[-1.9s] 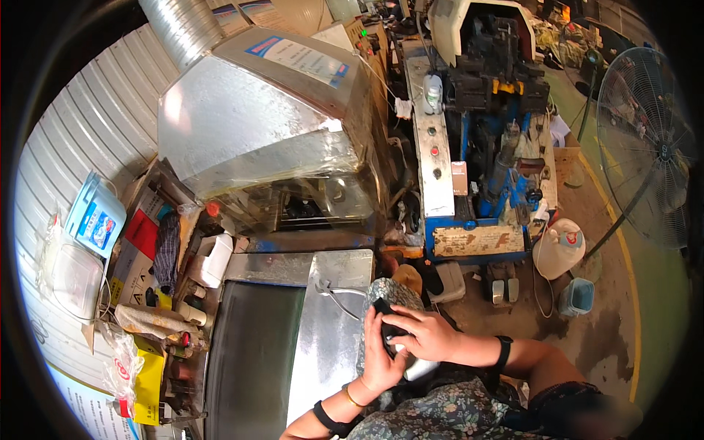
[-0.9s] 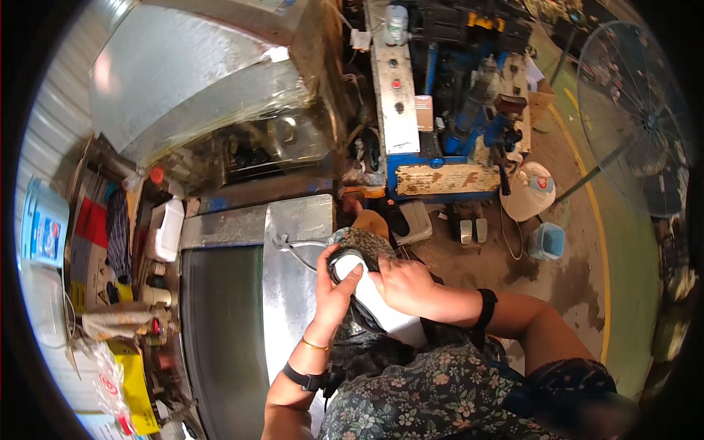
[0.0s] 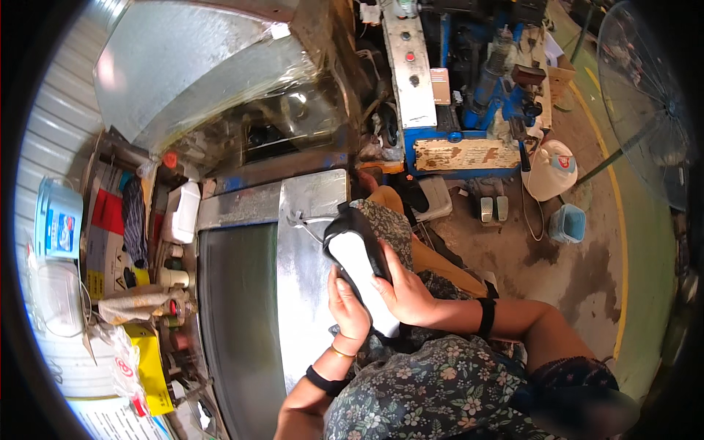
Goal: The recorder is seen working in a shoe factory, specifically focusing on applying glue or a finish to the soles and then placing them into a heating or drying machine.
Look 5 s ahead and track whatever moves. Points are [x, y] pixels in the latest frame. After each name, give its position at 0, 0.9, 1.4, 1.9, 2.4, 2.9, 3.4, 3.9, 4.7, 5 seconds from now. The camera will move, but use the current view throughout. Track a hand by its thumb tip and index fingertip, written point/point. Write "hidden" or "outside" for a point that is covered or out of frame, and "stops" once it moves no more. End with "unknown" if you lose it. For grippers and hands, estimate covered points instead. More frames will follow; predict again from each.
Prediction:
black shoe with white insole: [362, 271] [381, 277] [372, 285] [331, 292] [360, 291] [327, 336] [250, 269] [293, 156] [293, 149] [293, 149]
left hand: [343, 281]/[336, 264] [361, 243]/[359, 218] [365, 271]/[348, 213] [297, 267]/[308, 257] [336, 229]/[349, 225] [277, 316]/[287, 317] [225, 287]/[215, 273] [279, 179]/[264, 168] [348, 278]/[339, 268] [351, 287]/[340, 277]
right hand: [375, 281]/[386, 241] [367, 234]/[354, 224] [373, 265]/[355, 215] [329, 258]/[319, 240] [332, 255]/[321, 226] [343, 311]/[331, 300] [352, 267]/[349, 266] [353, 269]/[351, 265] [353, 279]/[348, 272] [354, 282]/[346, 275]

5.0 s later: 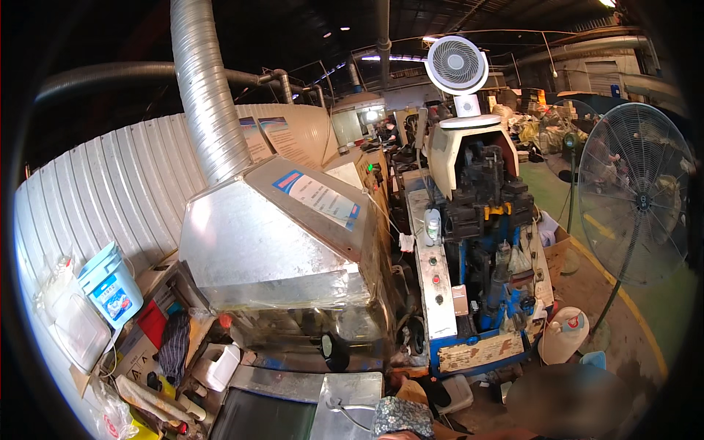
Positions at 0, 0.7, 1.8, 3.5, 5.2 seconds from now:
right hand: outside outside outside outside [393, 439]/[390, 437]

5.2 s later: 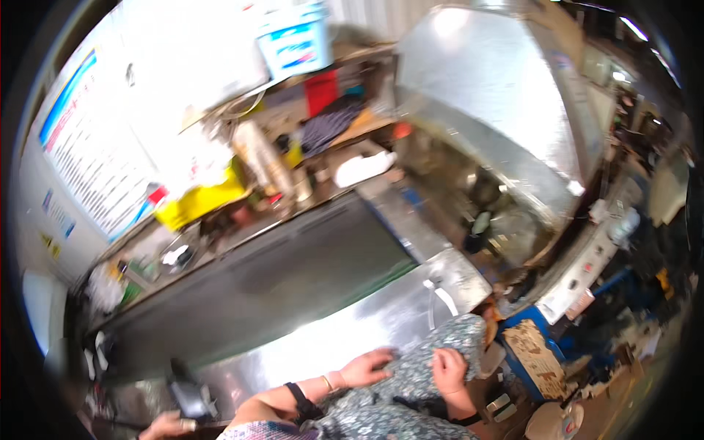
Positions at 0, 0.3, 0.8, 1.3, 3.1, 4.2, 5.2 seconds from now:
black shoe with white insole: [191, 394] [191, 394] [202, 383] [241, 379] [470, 383] [470, 380] [448, 374]
left hand: [388, 374]/[392, 359] [212, 348]/[195, 336] [177, 361]/[178, 366] [262, 399]/[223, 381] [463, 374]/[488, 346] [478, 349]/[485, 324] [430, 328]/[441, 327]
right hand: [436, 357]/[436, 352] [434, 356]/[434, 351] [434, 354]/[434, 350] [435, 356]/[435, 350] [461, 394]/[476, 374] [465, 383]/[488, 364] [445, 377]/[471, 361]

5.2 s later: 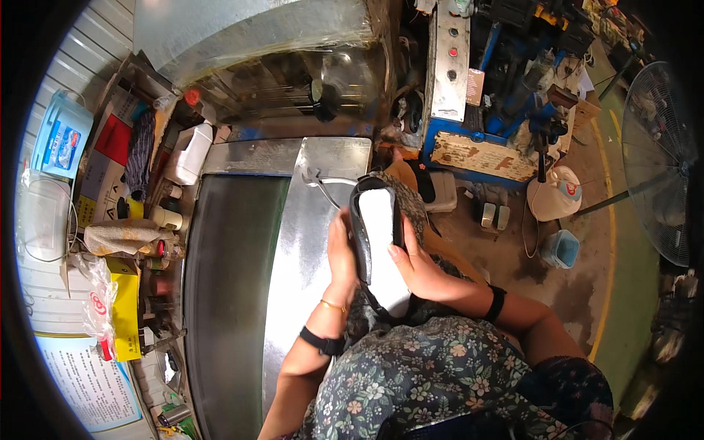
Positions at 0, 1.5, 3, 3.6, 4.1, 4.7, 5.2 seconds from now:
black shoe with white insole: [381, 249] [379, 248] [297, 117] [289, 103] stops
left hand: [336, 220]/[349, 209] [382, 214]/[371, 182] [338, 233]/[325, 218] [330, 237]/[318, 223] stops
right hand: [390, 250]/[404, 213] [383, 234]/[385, 185] [302, 119]/[310, 111] [492, 173]/[492, 168] [514, 168]/[537, 170] [526, 160]/[527, 167] [529, 159]/[533, 165]

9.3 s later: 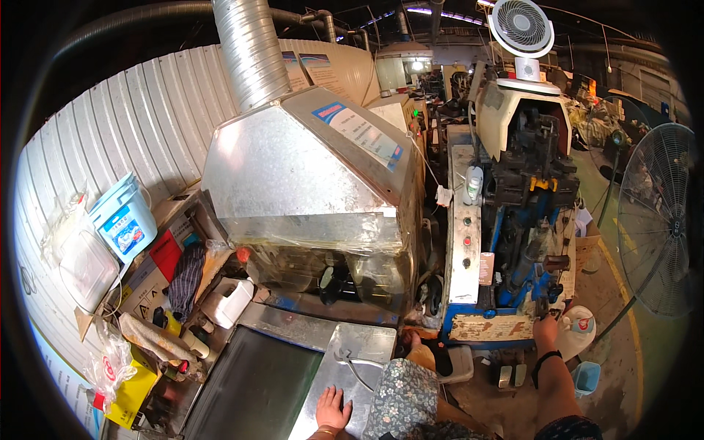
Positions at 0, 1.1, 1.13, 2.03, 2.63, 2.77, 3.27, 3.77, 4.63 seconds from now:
black shoe with white insole: hidden hidden hidden outside outside outside [287, 415] [422, 418] [426, 402]
left hand: [351, 404]/[341, 392] [348, 404]/[338, 392] [348, 405]/[338, 393] [349, 409]/[339, 397] outside outside outside/[295, 438] [424, 406]/[398, 363] [421, 374]/[412, 354]
right hand: [539, 320]/[545, 321] [538, 322]/[542, 328] [537, 322]/[542, 328] [537, 318]/[540, 319] [485, 313]/[482, 300] [507, 315]/[510, 301] [416, 368]/[413, 345] [410, 403]/[401, 382] [447, 391]/[442, 393]

